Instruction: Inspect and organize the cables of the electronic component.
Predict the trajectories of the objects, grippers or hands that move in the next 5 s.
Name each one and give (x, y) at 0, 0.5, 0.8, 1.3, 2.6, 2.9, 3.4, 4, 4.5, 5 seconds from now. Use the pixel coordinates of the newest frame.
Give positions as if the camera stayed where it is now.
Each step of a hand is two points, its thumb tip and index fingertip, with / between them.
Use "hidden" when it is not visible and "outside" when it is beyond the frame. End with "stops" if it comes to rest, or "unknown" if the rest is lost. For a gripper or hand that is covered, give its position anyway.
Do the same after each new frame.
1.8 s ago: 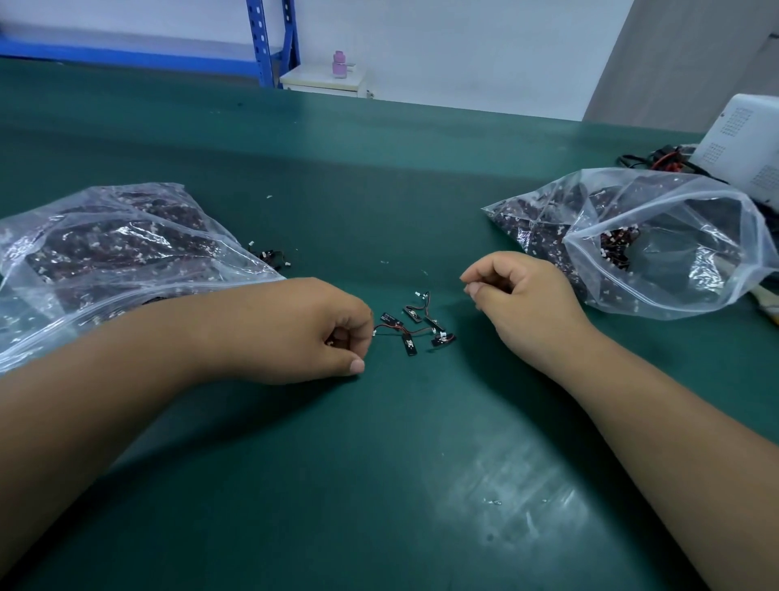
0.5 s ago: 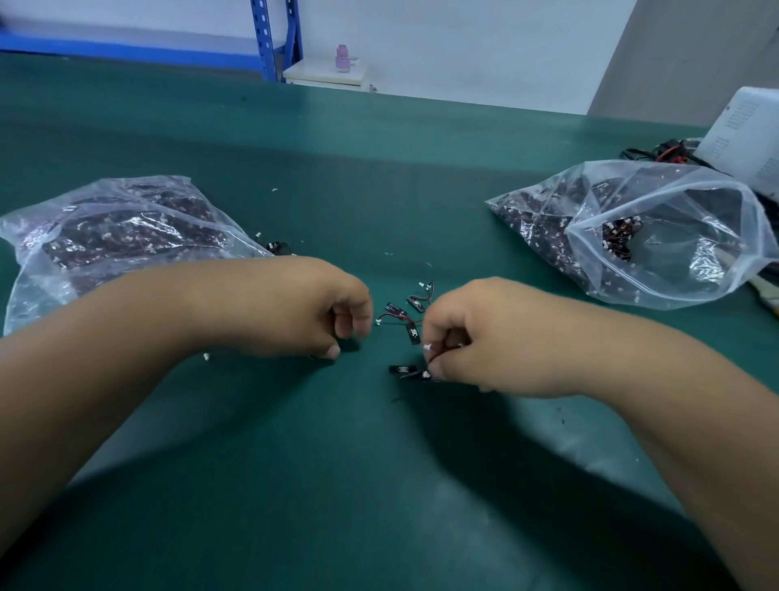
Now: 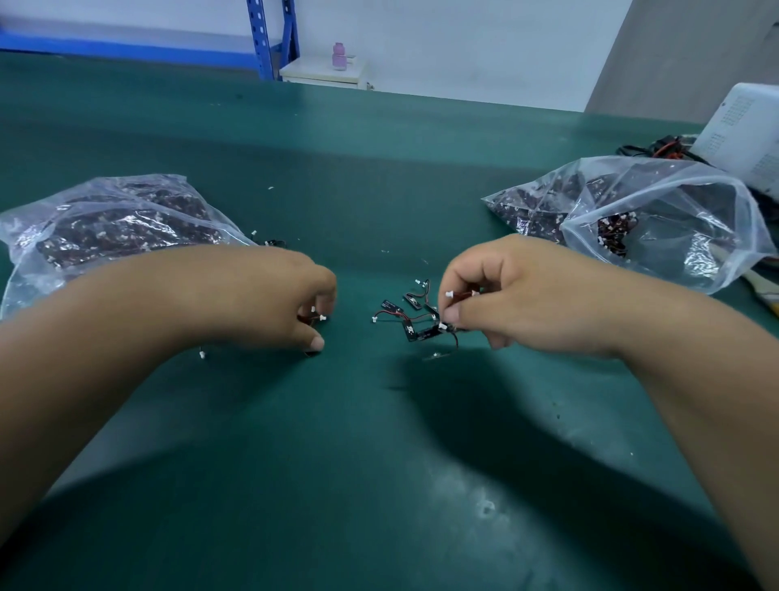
tangled bunch of wired components: (314, 317) (317, 359) (350, 356) (361, 356) (359, 358) (350, 356) stops
pair of black wired components: (432, 331) (417, 392) stops
small black wired component: hidden hidden hidden hidden (450, 356) (452, 373) stops
small black wired component: hidden hidden hidden hidden hidden hidden (408, 298) (478, 290) (403, 363) (403, 363)
left hand: (327, 347)/(328, 317) (350, 349)/(340, 334) (367, 340)/(369, 325) (381, 328)/(381, 321) (383, 324)/(395, 307) (377, 339)/(388, 329) (423, 278)/(412, 264) (365, 373)/(346, 348) (320, 325)/(299, 318) (299, 318)/(291, 317)
right hand: (443, 313)/(447, 319) (434, 308)/(444, 315) (434, 320)/(444, 325) (394, 342)/(402, 335) (449, 329)/(446, 329) (449, 301)/(458, 311) (416, 306)/(436, 317) (456, 272)/(480, 286) (452, 282)/(466, 296) (464, 263)/(434, 265)

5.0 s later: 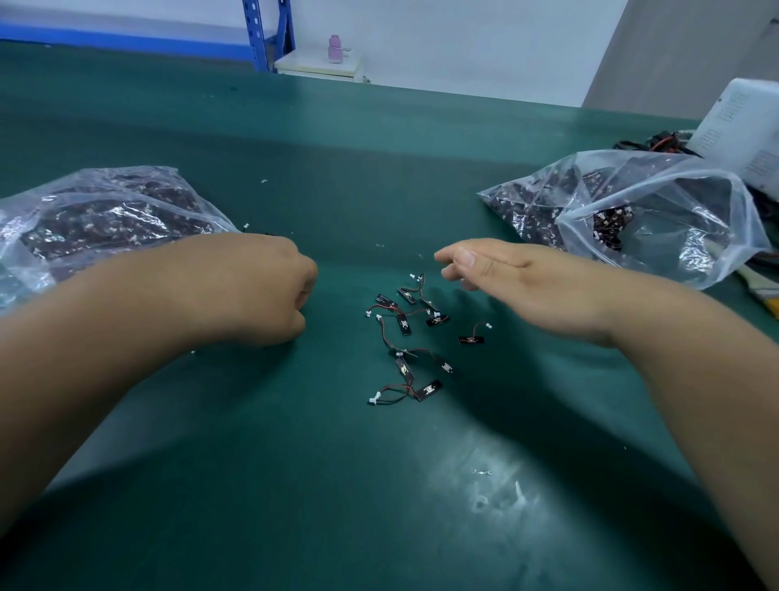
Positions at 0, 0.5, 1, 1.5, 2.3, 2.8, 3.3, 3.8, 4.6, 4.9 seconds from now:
pile of small black wired components: (413, 312) (409, 328) (403, 321) (428, 292) (455, 300) (545, 231) (628, 196) (615, 207) hidden hidden
tangled bunch of wired components: (341, 351) (341, 351) (341, 351) (341, 351) (341, 351) hidden hidden hidden hidden (281, 310)
left hand: (292, 312)/(284, 311) (378, 311)/(371, 294) (371, 295)/(369, 296) (370, 300)/(373, 297) (442, 345)/(448, 266) (380, 304)/(369, 262) (379, 305)/(369, 265) (380, 300)/(369, 265) (352, 267)/(338, 231) (275, 238)/(256, 236)
right hand: (458, 256)/(429, 259) (412, 428)/(395, 258) (374, 333)/(388, 308) (412, 284)/(449, 300) (424, 248)/(418, 250) (504, 218)/(539, 261) (616, 198)/(593, 210) (581, 206)/(589, 209) (397, 317)/(392, 312) (402, 318)/(394, 311)

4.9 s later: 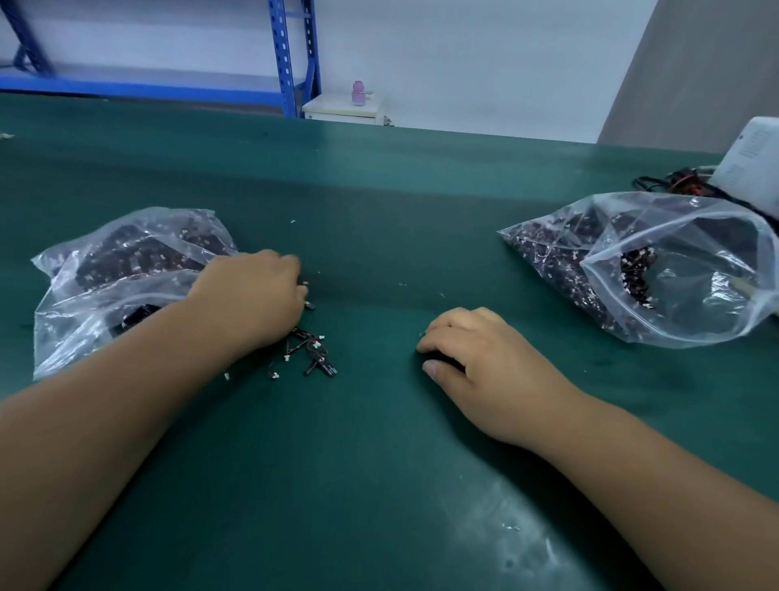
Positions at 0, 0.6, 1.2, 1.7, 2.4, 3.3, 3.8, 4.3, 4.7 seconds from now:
tangled bunch of wired components: (307, 347) (333, 350) (337, 308) (404, 345) (401, 367) (405, 359) (413, 357) (410, 359) (403, 361)
left hand: (303, 278)/(285, 276) (314, 323)/(320, 330) (352, 299)/(307, 249) (413, 370)/(420, 315) (426, 380)/(432, 343) (419, 382)/(420, 333) (419, 367)/(413, 362) (423, 366)/(414, 368) (429, 374)/(416, 370)
right hand: (425, 359)/(417, 352) (424, 362)/(417, 352) (424, 361)/(417, 351) (437, 359)/(430, 334) (420, 371)/(415, 377) (416, 373)/(417, 362) (429, 369)/(434, 371) (417, 365)/(444, 372) (423, 357)/(446, 367)

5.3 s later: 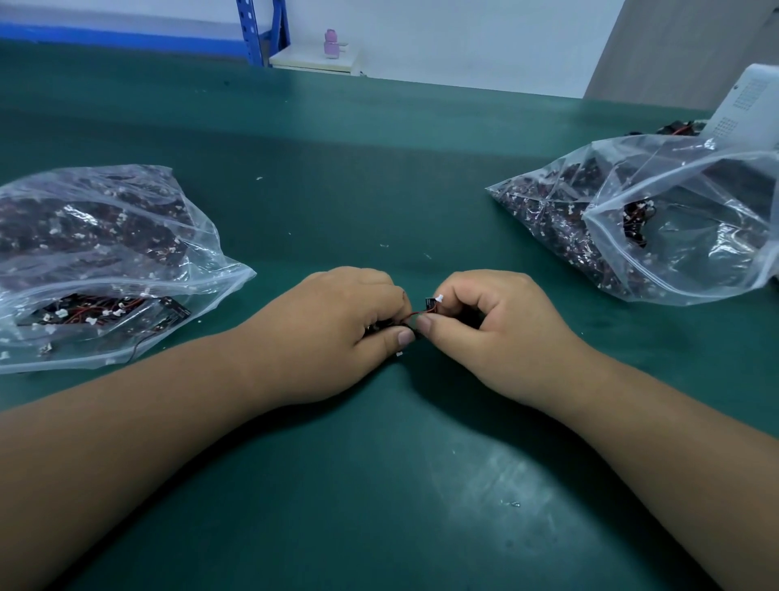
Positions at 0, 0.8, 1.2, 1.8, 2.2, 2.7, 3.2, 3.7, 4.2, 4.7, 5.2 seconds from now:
tangled bunch of wired components: (387, 325) (385, 324) (385, 324) (379, 323) (375, 328) (376, 329) (377, 326) (375, 321) (369, 323) (371, 314) (379, 306)
small black wired component: (432, 305) (438, 306) (439, 298) (440, 287) (463, 260) (463, 261) (437, 297) stops
small black wired component: hidden hidden hidden hidden hidden hidden hidden (413, 308) (423, 289) (474, 315) (457, 324)
left hand: (412, 334)/(399, 337) (412, 333)/(396, 336) (410, 333)/(393, 335) (407, 330)/(397, 332) (403, 331)/(390, 339) (403, 333)/(392, 338) (407, 333)/(396, 337) (402, 328)/(421, 303) (368, 333)/(398, 310) (382, 318)/(396, 314) (392, 308)/(398, 298)
right hand: (416, 319)/(440, 332) (421, 312)/(425, 321) (418, 318)/(413, 321) (448, 273)/(446, 280) (475, 246)/(474, 254) (474, 242)/(474, 254) (447, 267)/(443, 265) (440, 278)/(450, 299) (447, 259)/(459, 284) (459, 276)/(473, 289) (471, 268)/(452, 260)

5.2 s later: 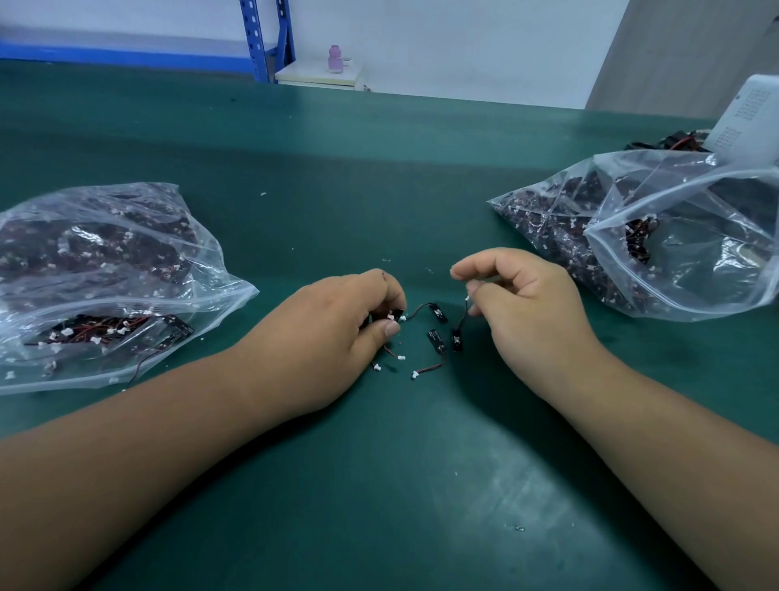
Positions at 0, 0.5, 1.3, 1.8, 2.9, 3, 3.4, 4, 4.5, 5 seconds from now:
tangled bunch of wired components: (380, 323) (381, 332) (372, 335) (374, 331) (377, 347) (378, 346) (382, 351) (381, 327) (374, 330) (366, 330)
small black wired component: hidden hidden (446, 286) (470, 270) (413, 315) (413, 314) (420, 325) (431, 311) (446, 314) hidden
left hand: (393, 324)/(399, 315) (399, 342)/(398, 327) (393, 342)/(396, 330) (387, 340)/(399, 337) (397, 347)/(435, 295) (401, 346)/(437, 296) (405, 357)/(431, 307) (411, 339)/(407, 282) (374, 328)/(387, 322) (388, 333)/(371, 328)
right hand: (472, 283)/(453, 276) (403, 335)/(412, 326) (464, 276)/(465, 292) (484, 260)/(488, 279) (440, 286)/(429, 262) (437, 286)/(427, 272) (443, 286)/(422, 268) (478, 261)/(472, 279) (479, 265)/(473, 277) (433, 316)/(436, 270)

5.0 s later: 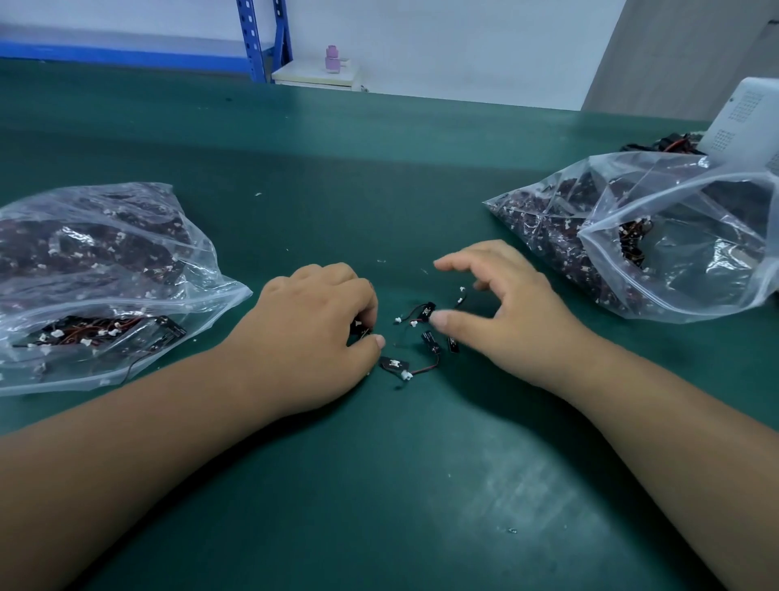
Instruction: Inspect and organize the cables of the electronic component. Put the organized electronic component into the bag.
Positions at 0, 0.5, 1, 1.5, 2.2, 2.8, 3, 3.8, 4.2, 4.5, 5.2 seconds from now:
tangled bunch of wired components: (360, 331) (362, 332) (361, 330) (365, 340) (373, 351) (376, 353) (373, 347) (375, 356) (386, 351) (389, 343) (390, 322)
small black wired component: (431, 342) (434, 338) (433, 321) (429, 317) (428, 311) (426, 307) (426, 307) (426, 307) (426, 307) (426, 307) hidden
small black wired component: (427, 313) (428, 310) (426, 307) (426, 305) (422, 304) (440, 293) (440, 293) (440, 293) (440, 293) (440, 293) hidden
small black wired component: (453, 344) (447, 325) (442, 309) (441, 305) (446, 299) (450, 293) (450, 293) (450, 293) (450, 293) (450, 293) hidden
small black wired component: (393, 364) (390, 361) (384, 354) (398, 371) (412, 375) (411, 375) (423, 372) (470, 360) (470, 357) (453, 360) hidden
left hand: (382, 335)/(365, 329) (392, 336)/(371, 327) (381, 330)/(369, 330) (393, 344)/(379, 341) (408, 364)/(393, 356) (400, 364)/(395, 356) (410, 360)/(395, 349) (393, 361)/(397, 350) (399, 348)/(391, 350) (396, 337)/(391, 338) (409, 318)/(409, 318)
right hand: (427, 318)/(430, 271) (426, 321)/(442, 252) (442, 316)/(440, 254) (438, 311)/(453, 253) (451, 312)/(413, 293) (466, 296)/(455, 289) (399, 375)/(428, 359) (488, 314)/(488, 327) (450, 348)/(490, 356) (431, 335)/(461, 351) (398, 344)/(423, 349)

